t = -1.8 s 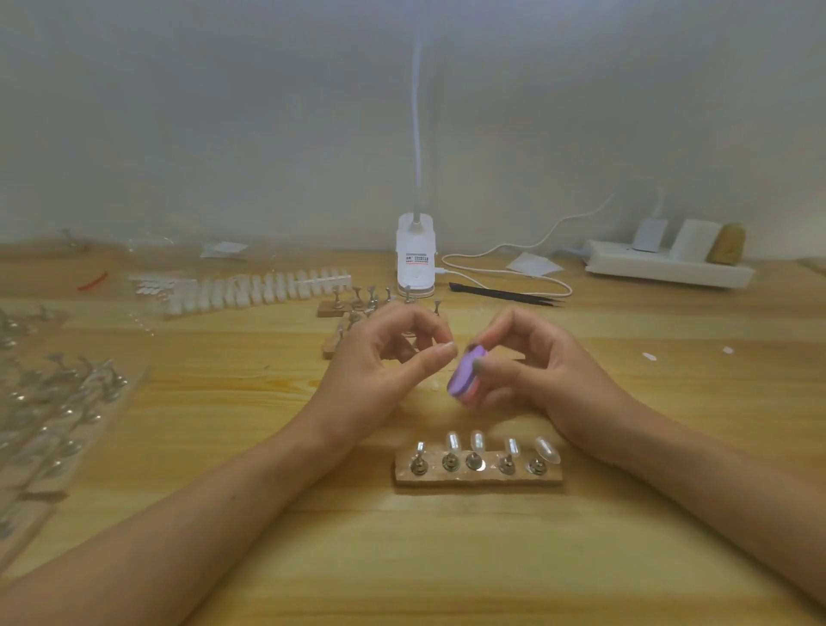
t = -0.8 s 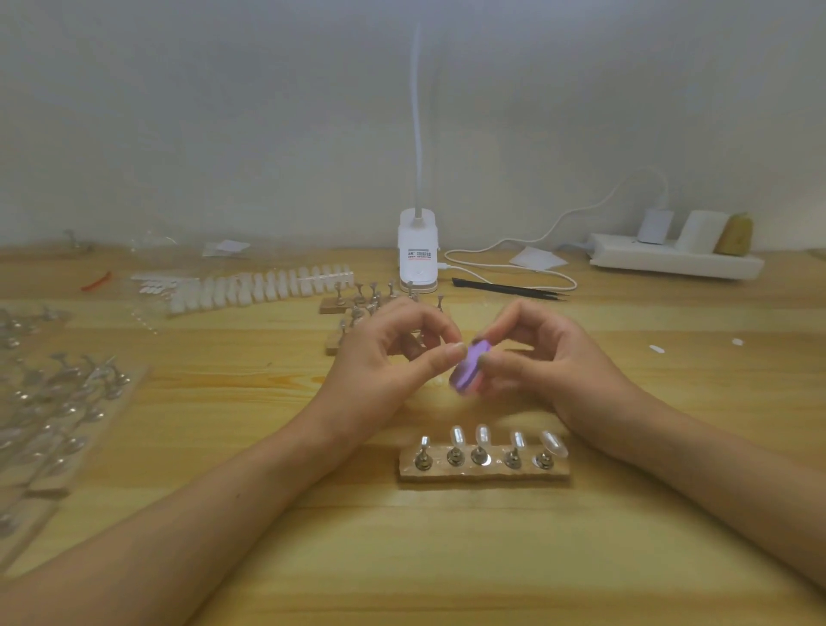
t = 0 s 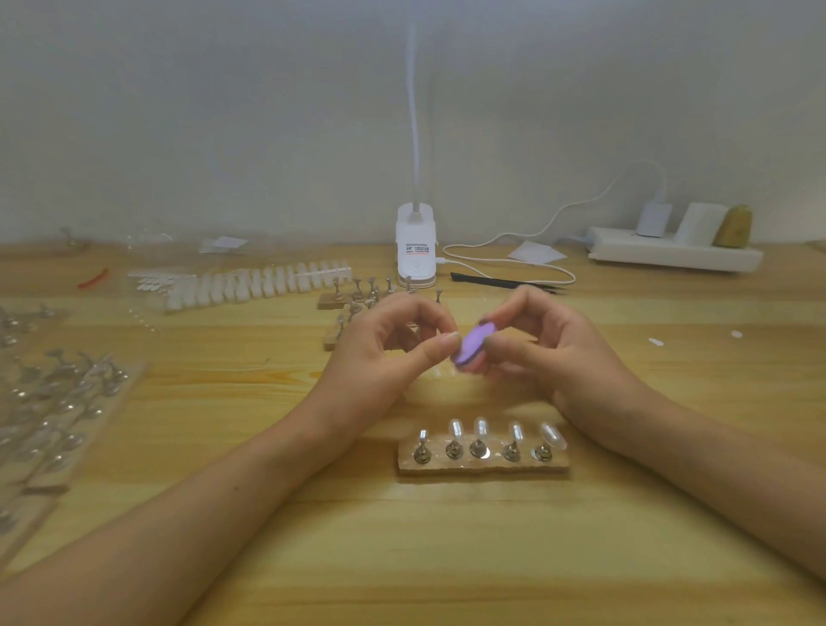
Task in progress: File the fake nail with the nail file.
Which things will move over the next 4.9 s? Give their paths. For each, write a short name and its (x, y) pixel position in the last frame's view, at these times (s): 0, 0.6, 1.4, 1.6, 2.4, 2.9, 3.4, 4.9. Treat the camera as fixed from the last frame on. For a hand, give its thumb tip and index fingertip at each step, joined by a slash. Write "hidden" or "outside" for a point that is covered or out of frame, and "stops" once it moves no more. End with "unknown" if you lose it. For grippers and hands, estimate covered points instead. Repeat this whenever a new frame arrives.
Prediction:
purple nail file: (474, 345) (492, 324) (471, 362) (488, 328) (476, 354) (481, 347) (465, 378) (484, 334)
right hand: (483, 338)/(491, 327) (497, 325)/(504, 317) (482, 345)/(495, 335) (493, 328)/(507, 322) (483, 342)/(494, 331) (486, 335)/(501, 323) (469, 358)/(483, 345) (494, 327)/(504, 321)

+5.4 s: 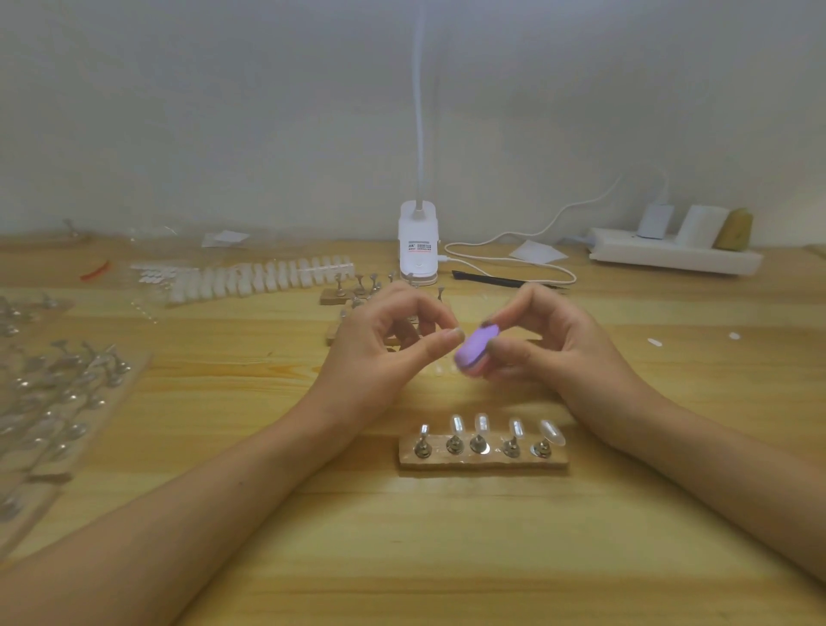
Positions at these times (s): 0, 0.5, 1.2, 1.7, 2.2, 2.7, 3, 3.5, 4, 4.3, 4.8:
purple nail file: (476, 347) (491, 333) (495, 332) (487, 349) (488, 362) (499, 377) stops
clear fake nail: (462, 332) (469, 338) (481, 352) (473, 342) (463, 336) (468, 346) (470, 350) (485, 311) (446, 413) (421, 427) (419, 428)
left hand: (460, 337)/(454, 340) (465, 343)/(459, 343) (477, 355)/(474, 353) (478, 347)/(470, 350) (468, 338)/(458, 347) (474, 355)/(466, 361) (481, 358)/(476, 362) (472, 284)/(485, 314) (427, 449)/(443, 350) (431, 442)/(433, 351) (441, 441)/(429, 355)
right hand: (488, 335)/(498, 325) (499, 316)/(507, 316) (508, 309)/(503, 318) (492, 325)/(495, 323) (496, 345)/(493, 340) (474, 377)/(470, 345) (468, 375)/(478, 357) (487, 319)/(494, 304) (436, 430)/(447, 409) (411, 446)/(423, 422) (399, 452)/(418, 427)

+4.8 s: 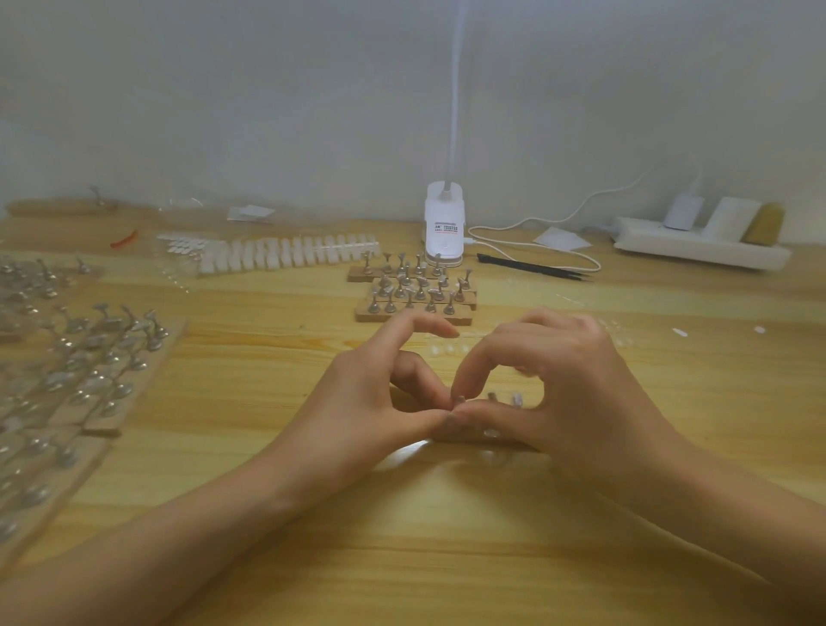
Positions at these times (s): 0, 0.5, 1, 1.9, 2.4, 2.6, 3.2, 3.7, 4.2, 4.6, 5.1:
clear fake nail: (458, 401) (456, 403) (461, 405) (461, 405) (456, 407) (457, 408) (459, 406) (466, 405) (464, 387) (463, 374) hidden
left hand: (476, 415)/(467, 332) (476, 416)/(464, 334) (469, 421)/(463, 334) (468, 417)/(465, 335) (465, 418)/(466, 337) (458, 419)/(466, 341) (473, 417)/(467, 339) (464, 422)/(465, 334) (470, 421)/(466, 335) (469, 420)/(465, 336) (388, 303)/(409, 305)
right hand: (439, 423)/(456, 400) (442, 424)/(456, 404) (471, 384)/(457, 373) (459, 438)/(451, 392) (452, 416)/(456, 408) (441, 430)/(456, 404) (444, 424)/(465, 402) (465, 427)/(455, 384) (454, 416)/(457, 411) (466, 384)/(471, 384) (609, 405)/(615, 396)

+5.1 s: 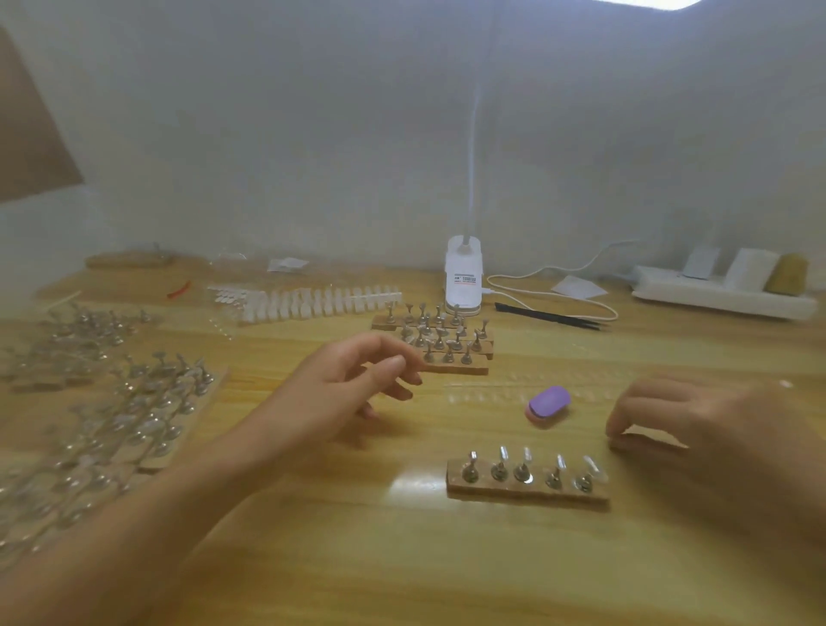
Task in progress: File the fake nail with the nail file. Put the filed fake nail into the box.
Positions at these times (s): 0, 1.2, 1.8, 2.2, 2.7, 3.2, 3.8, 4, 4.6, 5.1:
clear sheet of white adhesive tabs: (231, 296) (231, 296) (243, 295) (249, 295) hidden hidden hidden hidden (436, 354) (421, 350)
left hand: (406, 359)/(425, 360) (366, 404)/(353, 358) unknown
right hand: (624, 461)/(627, 452) (262, 298)/(251, 292) unknown

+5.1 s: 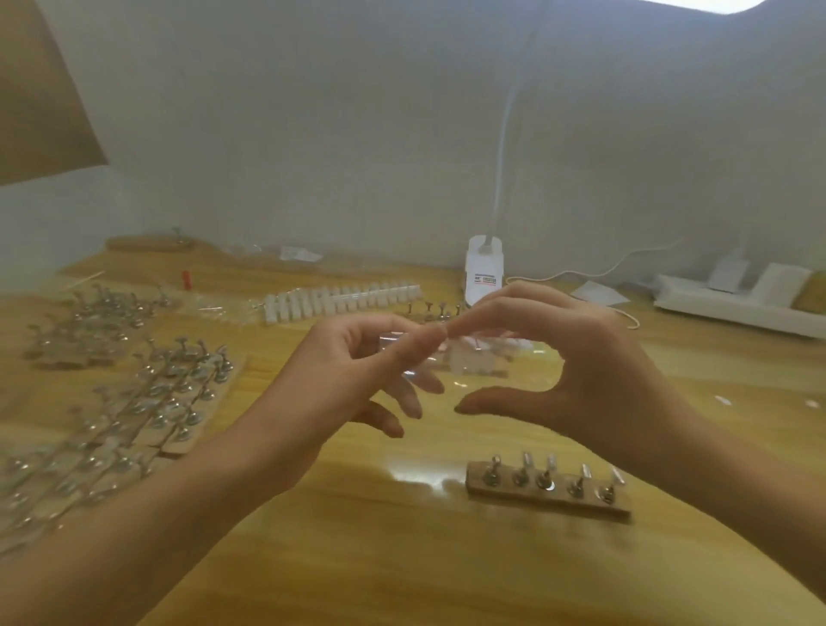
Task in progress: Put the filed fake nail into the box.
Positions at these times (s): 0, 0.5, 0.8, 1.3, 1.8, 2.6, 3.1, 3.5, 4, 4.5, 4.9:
clear sheet of white adhesive tabs: (465, 352) (442, 351) (443, 345) (453, 344) (332, 428) stops
small white adhesive tab: hidden (462, 340) (470, 337) (483, 319) (518, 397) (537, 400) (524, 411) (518, 415) (500, 459) stops
left hand: (458, 338)/(454, 343) (451, 356)/(433, 344) (451, 347)/(434, 344) (464, 361)/(453, 325) (377, 424)/(400, 356) (506, 413)/(551, 418) (523, 423)/(530, 430) (518, 427)/(528, 419) (502, 479)/(500, 410) (501, 477)/(493, 397) (502, 478)/(489, 400)
right hand: (456, 410)/(442, 336) (479, 349)/(472, 326) (480, 343)/(476, 326) (490, 311)/(492, 317) (523, 387)/(527, 393) (538, 410)/(543, 407) (525, 411)/(525, 387) (515, 422)/(530, 411) (493, 455)/(510, 455) (490, 454)/(503, 457) (486, 454)/(501, 457)

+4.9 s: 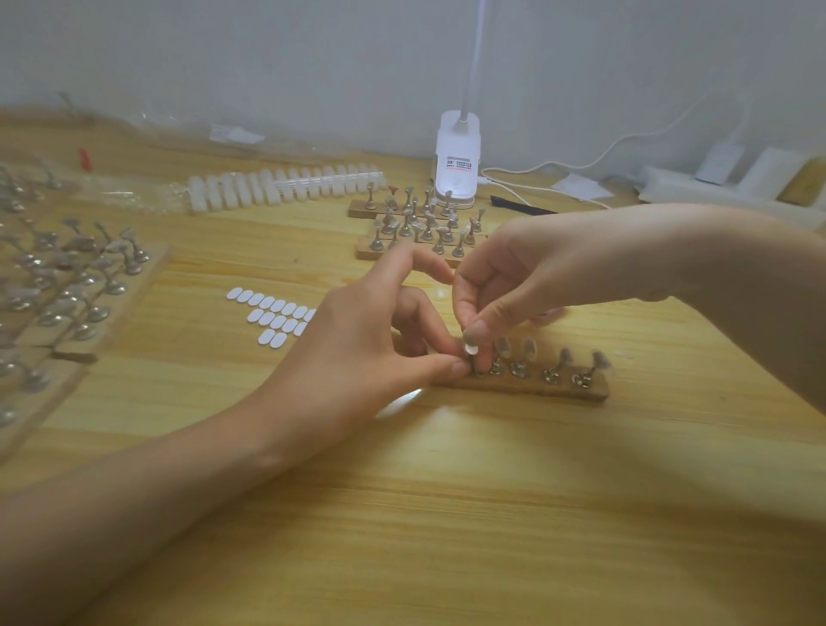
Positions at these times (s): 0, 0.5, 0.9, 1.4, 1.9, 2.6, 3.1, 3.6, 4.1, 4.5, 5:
small white adhesive tab: (471, 347) (472, 345) (468, 353) (470, 351) (466, 348) (466, 351) (469, 353) (470, 352) (470, 344) (471, 337) (471, 328)
metal nail stand peg: (470, 361) (470, 361) (470, 361) (470, 361) (470, 361) (470, 361) (470, 361) (470, 361) (467, 352) (464, 345) (460, 334)
left hand: (474, 367)/(463, 283) (479, 369)/(480, 264) (475, 374)/(479, 253) (480, 372)/(481, 250) (479, 363)/(476, 252) (479, 363)/(480, 255) (481, 365)/(482, 258) (479, 367)/(484, 263) (482, 370)/(483, 270) (479, 369)/(484, 277) (476, 325)/(484, 209)
right hand: (458, 343)/(474, 345) (473, 309)/(476, 307) (462, 358)/(471, 350) (469, 344)/(476, 344) (478, 307)/(495, 335) (476, 327)/(486, 345) (472, 343)/(484, 354) (474, 349)/(481, 359) (463, 349)/(477, 352) (458, 342)/(479, 348) (499, 327)/(500, 333)

